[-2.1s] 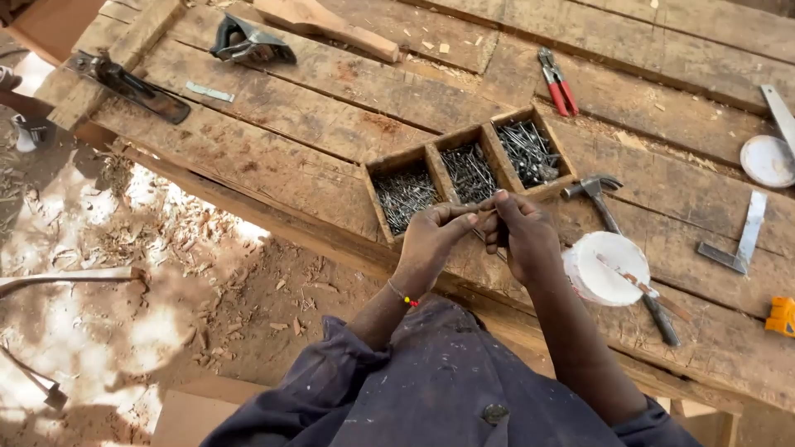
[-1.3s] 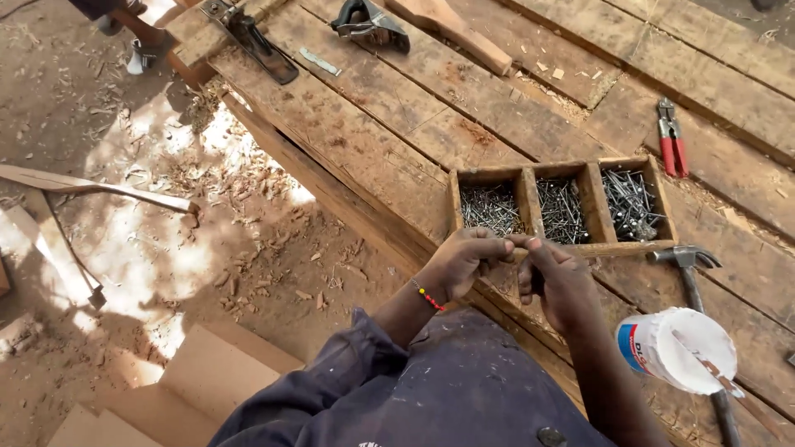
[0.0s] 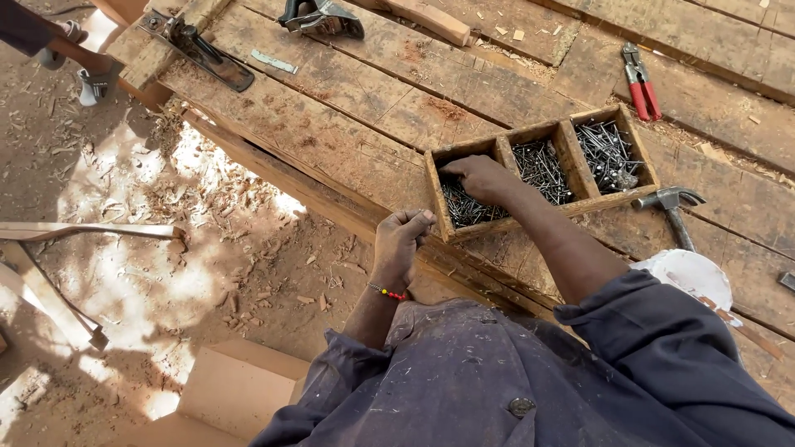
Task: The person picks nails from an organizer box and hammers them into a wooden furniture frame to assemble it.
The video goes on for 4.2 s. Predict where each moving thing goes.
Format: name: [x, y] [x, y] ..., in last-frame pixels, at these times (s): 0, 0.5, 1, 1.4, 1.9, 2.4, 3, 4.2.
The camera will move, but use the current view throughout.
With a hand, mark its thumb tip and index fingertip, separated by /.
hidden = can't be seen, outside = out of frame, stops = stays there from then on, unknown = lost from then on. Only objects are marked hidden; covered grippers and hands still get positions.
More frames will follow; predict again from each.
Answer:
small bunch of thin nails: hidden [458, 188] [467, 184] [467, 173] [444, 178] [416, 183] [413, 203] [428, 179]
left hand: [431, 211]/[429, 219] [424, 201]/[415, 219] [466, 194]/[468, 177] [468, 189]/[469, 168] [445, 181]/[448, 171] [423, 187]/[421, 181] [417, 182]/[417, 179] [424, 162]/[430, 161]
right hand: [463, 175]/[442, 175] [464, 197]/[459, 200] [477, 181]/[478, 194] [476, 175]/[478, 186] [471, 173]/[473, 161] [461, 201]/[445, 187] [476, 167]/[474, 160] [476, 185]/[476, 180]

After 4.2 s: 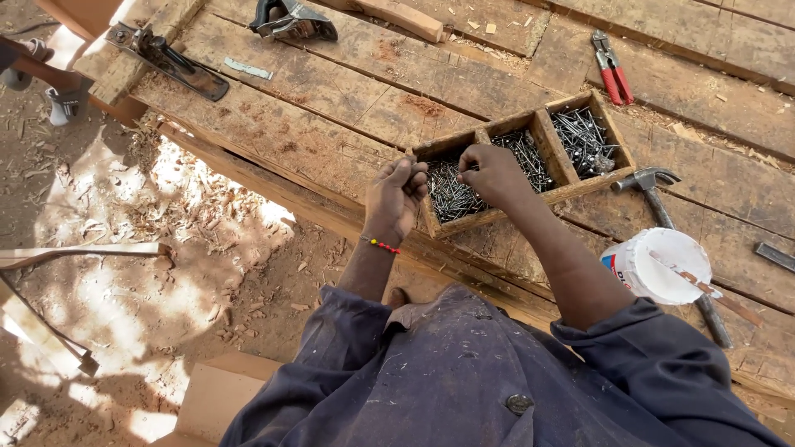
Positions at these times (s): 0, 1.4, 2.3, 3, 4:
small bunch of thin nails: [411, 178] [415, 194] [460, 171] [389, 182] [409, 174]
left hand: [406, 161]/[412, 160] [406, 176]/[411, 175] [476, 160]/[470, 164] [383, 166]/[389, 167] [403, 153]/[404, 161]
right hand: [459, 180]/[458, 175] [468, 165]/[456, 163] [465, 178]/[454, 149] [438, 179]/[440, 178] [434, 192]/[436, 185]

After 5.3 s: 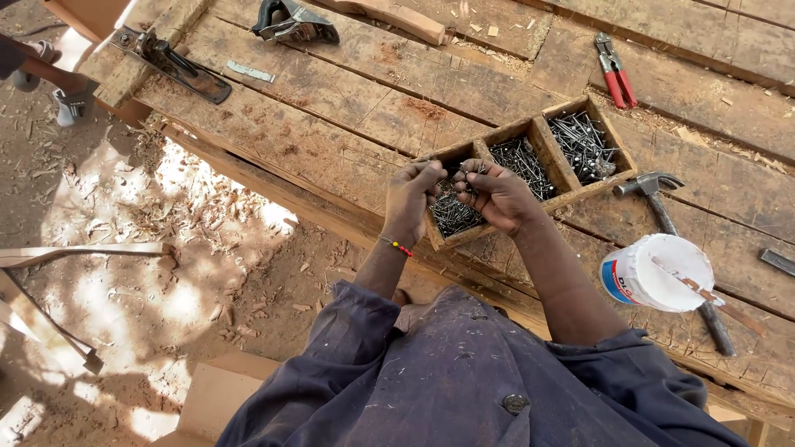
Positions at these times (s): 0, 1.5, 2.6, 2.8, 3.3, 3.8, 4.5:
small bunch of thin nails: [439, 181] [434, 182] [427, 171] [430, 174] [452, 183] [458, 178] [421, 177]
left hand: [437, 163]/[438, 168] [435, 165]/[436, 175] [423, 172]/[433, 156] [428, 173]/[435, 151] [460, 179]/[458, 174] [467, 174]/[461, 181] [416, 162]/[417, 163]
right hand: [471, 176]/[467, 169] [474, 189]/[462, 161] [481, 186]/[461, 164] [482, 179]/[466, 166] [488, 168]/[480, 164] [486, 169]/[480, 166] [480, 189]/[468, 159]

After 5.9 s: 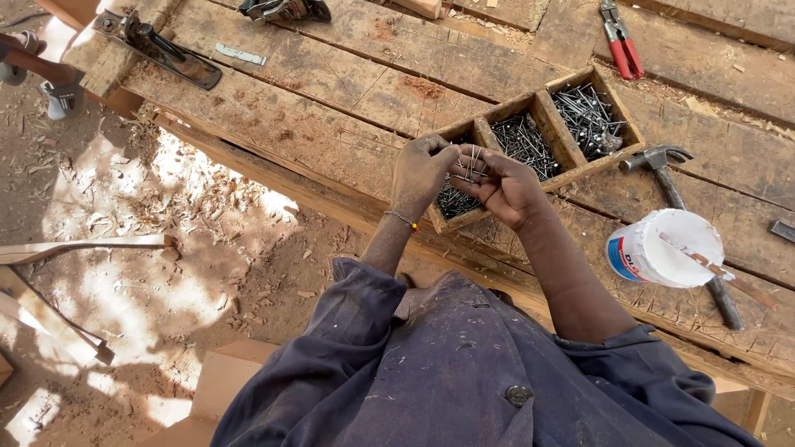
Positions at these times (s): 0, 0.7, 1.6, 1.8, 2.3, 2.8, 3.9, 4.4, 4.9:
small bunch of thin nails: [452, 154] [446, 157] [454, 158] [447, 163] [427, 166] [429, 165] [463, 164] [471, 171] [478, 179]
left hand: [459, 152]/[459, 159] [450, 161]/[449, 164] [450, 159]/[458, 154] [440, 154]/[446, 154] [424, 151]/[426, 150] [426, 152]/[431, 151] [456, 170]/[461, 161] [468, 176]/[476, 162] [472, 185]/[481, 173]
right hand: [486, 156]/[463, 151] [479, 153]/[466, 147] [456, 156]/[460, 149] [452, 165]/[452, 152] [457, 199]/[462, 202] [457, 191]/[458, 194] [472, 164]/[461, 155] [477, 148]/[473, 144] [477, 158]/[479, 166]

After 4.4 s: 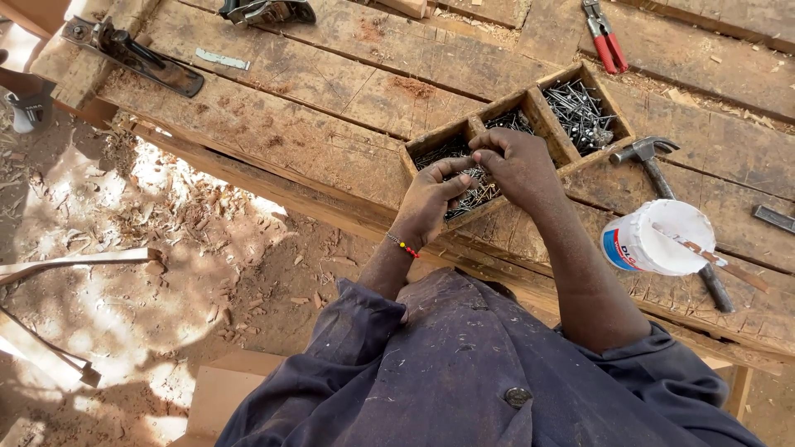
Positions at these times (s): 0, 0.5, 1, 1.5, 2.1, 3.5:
small bunch of thin nails: [472, 170] [479, 178] [484, 178] [489, 181] [497, 186] [531, 177]
left hand: [469, 176]/[475, 161] [473, 184]/[481, 171] [477, 181]/[486, 171] [481, 182]/[486, 175] [493, 187]/[502, 179] [518, 191]/[527, 179]
right hand: [478, 147]/[473, 143] [476, 156]/[479, 164] [489, 157]/[489, 168] [495, 159]/[492, 173] [502, 175]/[505, 181] [543, 153]/[535, 156]

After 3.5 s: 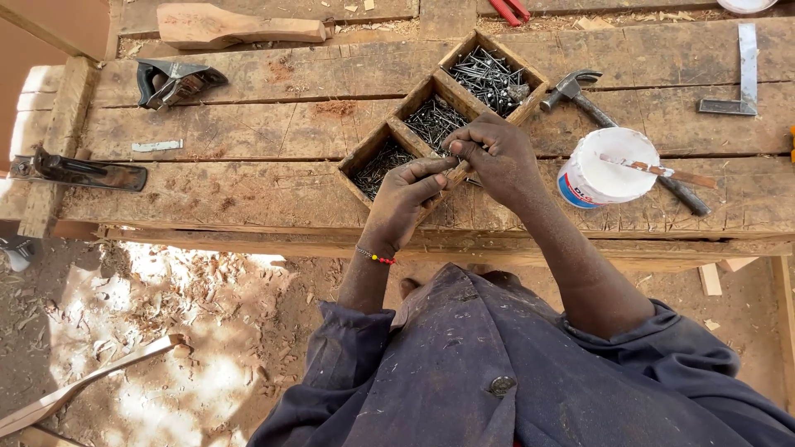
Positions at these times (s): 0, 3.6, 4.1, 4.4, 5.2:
small bunch of thin nails: [452, 161] [398, 176] [422, 194] [429, 224] [438, 325]
left hand: [446, 179]/[452, 163] [385, 166]/[389, 159] [416, 186]/[412, 172] [423, 218]/[418, 225] [426, 324]/[429, 318]
right hand: [450, 137]/[446, 142] outside [706, 122]/[700, 118] [671, 140]/[669, 138] [722, 96]/[726, 104]

